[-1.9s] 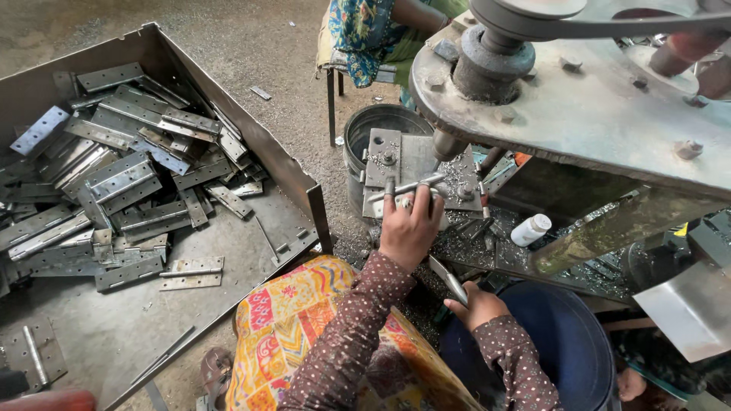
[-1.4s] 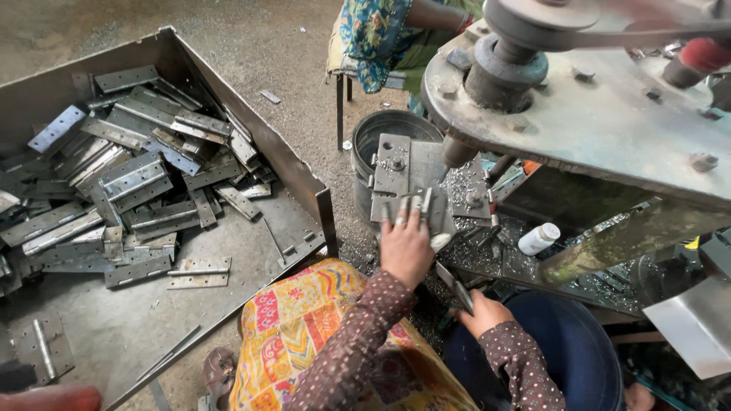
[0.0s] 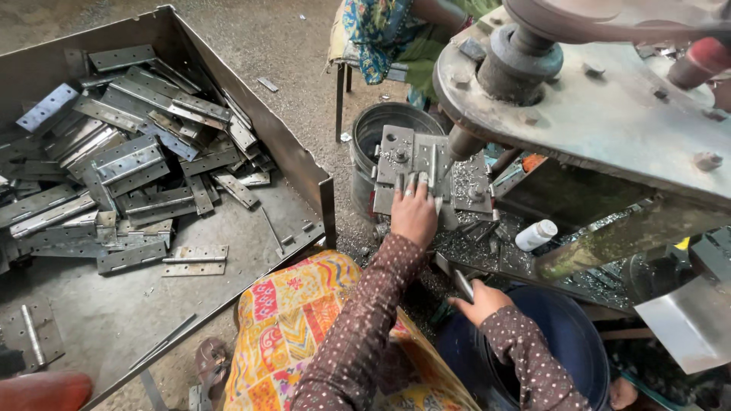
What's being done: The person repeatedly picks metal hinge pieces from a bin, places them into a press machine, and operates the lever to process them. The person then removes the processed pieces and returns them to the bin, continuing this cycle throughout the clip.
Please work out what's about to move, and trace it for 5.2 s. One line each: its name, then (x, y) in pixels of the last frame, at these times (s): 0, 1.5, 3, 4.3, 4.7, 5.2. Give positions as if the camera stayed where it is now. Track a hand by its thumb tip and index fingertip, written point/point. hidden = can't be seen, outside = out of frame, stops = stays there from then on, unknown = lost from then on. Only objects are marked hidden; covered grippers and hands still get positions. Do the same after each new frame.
steel butt hinge: (433, 169) (430, 150) stops
steel butt hinge: (195, 260) (181, 291) (220, 281) (437, 201) (435, 187) (435, 189)
steel press lever handle: (463, 284) (473, 304) (461, 290) (462, 288) (462, 286) (454, 300)
left hand: (428, 208)/(426, 207) (201, 270)/(191, 257) (213, 268)/(218, 254) (436, 240)/(429, 229) (444, 223)/(431, 210) (430, 223)/(425, 213)
right hand: (452, 307)/(473, 300) (457, 320)/(471, 317) (458, 312)/(474, 310) (451, 305)/(476, 302) (455, 306)/(474, 298) (449, 316)/(466, 311)

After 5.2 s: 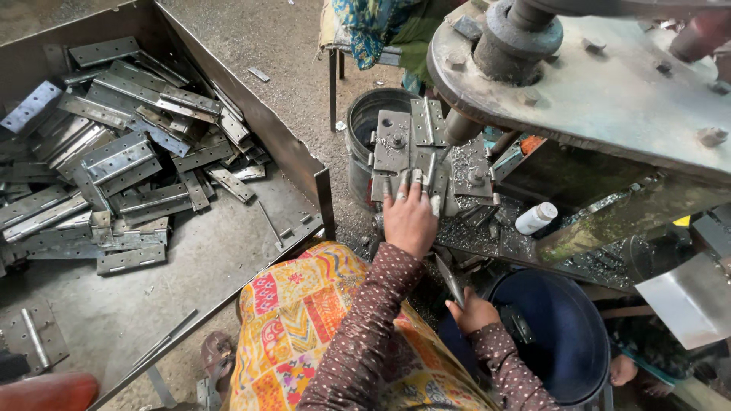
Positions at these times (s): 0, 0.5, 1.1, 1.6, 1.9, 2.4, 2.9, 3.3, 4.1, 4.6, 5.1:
steel butt hinge: (431, 174) (427, 163) (431, 150) (429, 150) (432, 130) (427, 140) (428, 156) (442, 223) (426, 187) (427, 182) (423, 170)
steel press lever handle: (452, 284) (459, 272) (460, 269) (460, 270) (452, 278) (447, 281) (461, 272) (472, 288) (466, 277) (446, 284) (446, 287)
left hand: (427, 208)/(422, 198) (423, 197)/(419, 190) (430, 191)/(426, 186) (425, 190)/(422, 188) (427, 177)/(424, 177) (424, 180)/(420, 179) (433, 197)/(427, 196) (445, 239)/(445, 229) (426, 219)/(418, 199) (423, 222)/(417, 210) (421, 200)/(415, 192)
right hand: (448, 301)/(465, 295) (450, 293)/(472, 289) (451, 292)/(472, 287) (451, 293)/(473, 289) (448, 302)/(467, 299) (446, 301)/(466, 292) (466, 272)/(481, 268) (481, 260)/(499, 250) (471, 266)/(485, 260) (442, 307)/(461, 295) (445, 305)/(462, 295)

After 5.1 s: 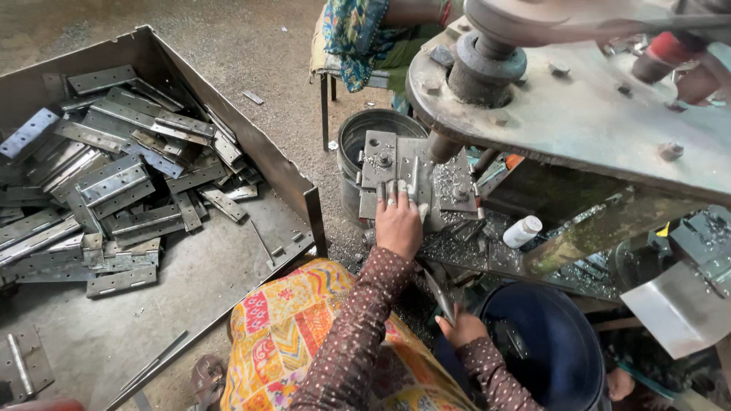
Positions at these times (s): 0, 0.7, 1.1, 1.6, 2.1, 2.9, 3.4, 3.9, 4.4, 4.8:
steel butt hinge: (415, 183) (420, 166) (417, 161) stops
steel butt hinge: (122, 281) (122, 281) (122, 281) (122, 281) (122, 281) (127, 284) (148, 300) (153, 295) (256, 221) (402, 202)
steel press lever handle: (441, 298) (441, 294) (453, 287) (451, 282) (445, 292) (470, 285) (473, 292) (470, 287) (453, 288) (446, 286)
left hand: (412, 211)/(407, 204) (417, 207)/(415, 200) (417, 199)/(412, 198) (416, 195)/(412, 194) (414, 213)/(410, 207) (122, 291)/(126, 282) (146, 308)/(139, 287) (158, 306)/(154, 288) (257, 242)/(259, 228) (414, 221)/(398, 209)
right hand: (440, 317)/(457, 306) (438, 315)/(456, 303) (446, 309)/(466, 296) (443, 305)/(464, 298) (441, 314)/(456, 310) (452, 309)/(473, 308) (457, 310)/(477, 305) (457, 304)/(475, 297) (445, 303)/(464, 301) (439, 304)/(461, 299)

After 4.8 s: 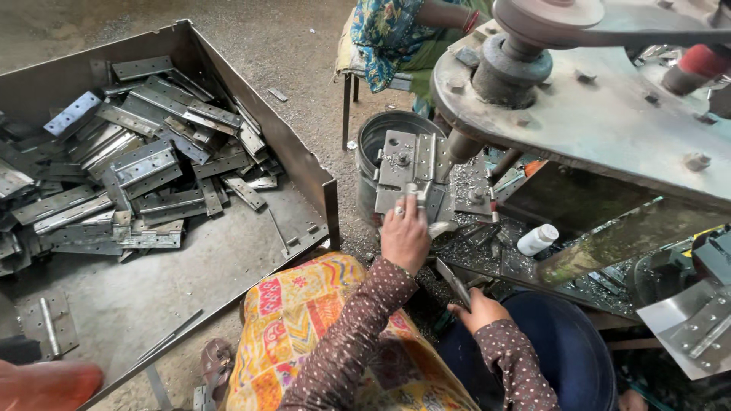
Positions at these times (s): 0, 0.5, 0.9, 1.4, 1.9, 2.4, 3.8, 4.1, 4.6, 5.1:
steel butt hinge: (420, 202) (432, 199) (431, 198) (431, 178) (430, 175) (430, 159) (412, 179) (405, 183) (410, 188) (431, 198)
steel press lever handle: (458, 289) (459, 293) (452, 297) (449, 298) (447, 307) (454, 294) (461, 296) (463, 298) (461, 294) (457, 295)
left hand: (430, 222)/(415, 209) (436, 228)/(427, 216) (433, 225)/(425, 215) (423, 219)/(421, 213) (429, 211)/(426, 206) (426, 191)/(424, 188) (411, 206)/(411, 189) (415, 204)/(396, 190) (406, 199)/(396, 180) (430, 224)/(423, 209)
right hand: (450, 307)/(473, 303) (451, 313)/(471, 306) (448, 318)/(468, 314) (442, 320)/(460, 314) (443, 323)/(463, 315) (449, 315)/(469, 308) (468, 290)/(479, 287) (466, 292)/(478, 289) (464, 292)/(474, 287) (456, 308)/(472, 297)

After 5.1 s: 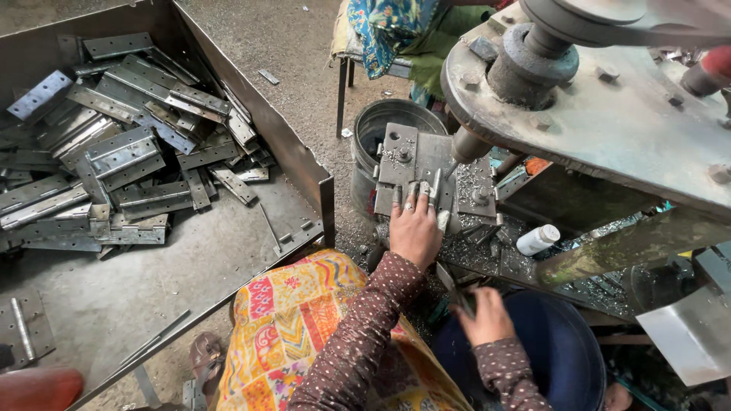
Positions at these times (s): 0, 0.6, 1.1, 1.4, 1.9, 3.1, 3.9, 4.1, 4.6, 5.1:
steel butt hinge: (435, 194) (433, 180) (441, 170) (440, 164) (440, 158) stops
folded steel hinge: (233, 184) (233, 184) (233, 184) (233, 184) (233, 184) (233, 184) (243, 170) (250, 184) (234, 183) (233, 176)
steel press lever handle: (457, 293) (457, 291) (466, 285) (448, 298) (453, 298) (481, 286) (493, 298) (490, 296) (482, 302) (484, 304)
left hand: (433, 222)/(426, 206) (431, 208)/(425, 199) (434, 208)/(430, 204) (436, 208)/(432, 204) (436, 200)/(432, 197) (333, 213)/(323, 202) (249, 185)/(233, 176) (243, 195)/(229, 185) (248, 195)/(230, 186) (243, 191)/(235, 185)
right hand: (456, 307)/(472, 296) (450, 311)/(468, 302) (455, 308)/(475, 301) (444, 319)/(464, 308) (450, 316)/(471, 314) (471, 302)/(489, 295) (483, 315)/(499, 316) (480, 312)/(498, 314) (471, 318)/(491, 317) (473, 322)/(493, 322)

